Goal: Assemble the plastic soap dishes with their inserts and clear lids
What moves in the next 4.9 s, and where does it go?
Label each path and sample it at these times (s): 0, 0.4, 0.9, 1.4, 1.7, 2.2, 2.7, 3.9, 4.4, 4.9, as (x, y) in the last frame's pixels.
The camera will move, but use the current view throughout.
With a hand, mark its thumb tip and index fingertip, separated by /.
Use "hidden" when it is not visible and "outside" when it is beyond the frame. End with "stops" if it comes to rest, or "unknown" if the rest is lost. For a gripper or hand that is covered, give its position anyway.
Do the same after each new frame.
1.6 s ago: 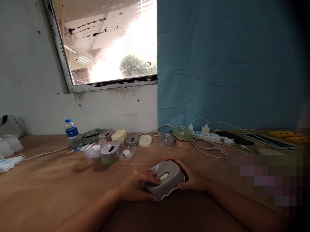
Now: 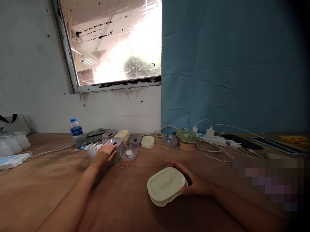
cream oval soap dish tray: (167, 186) (168, 183) (163, 177) (157, 156) (148, 137) stops
right hand: (184, 193)/(168, 162) (182, 197)/(170, 176) (182, 192)/(171, 177) (160, 171)/(162, 166) (147, 144)/(148, 143) (147, 143)/(148, 141) (147, 145)/(147, 143) (147, 145)/(147, 142) (148, 143)/(148, 140) (149, 139)/(150, 137)

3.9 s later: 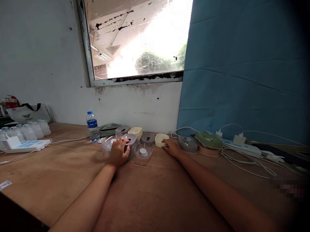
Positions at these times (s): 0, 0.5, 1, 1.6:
left hand: (128, 146)/(130, 143) (128, 146)/(131, 143) (130, 147)/(133, 144) (139, 156)/(143, 153)
right hand: (162, 145)/(161, 142) (163, 143)/(163, 140) (164, 139)/(164, 137) (185, 153)/(184, 141)

